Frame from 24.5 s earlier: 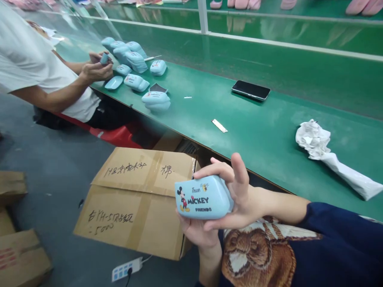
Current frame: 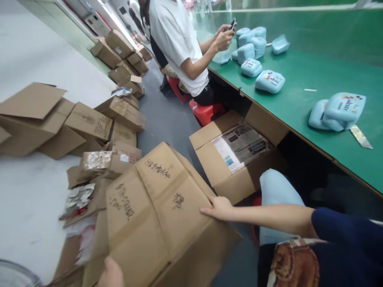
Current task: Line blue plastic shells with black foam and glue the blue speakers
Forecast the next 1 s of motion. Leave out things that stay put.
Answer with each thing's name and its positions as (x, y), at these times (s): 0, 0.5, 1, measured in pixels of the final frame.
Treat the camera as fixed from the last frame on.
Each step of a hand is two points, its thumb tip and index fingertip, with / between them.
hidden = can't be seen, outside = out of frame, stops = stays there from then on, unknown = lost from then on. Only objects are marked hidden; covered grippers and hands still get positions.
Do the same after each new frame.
closed cardboard box with handwriting: (165, 219) (163, 174) (163, 174)
left hand: (105, 255)/(109, 257) (215, 192)/(211, 189) (252, 205)/(250, 203)
right hand: (197, 207)/(204, 199) (239, 202)/(241, 202) (275, 177)/(268, 179)

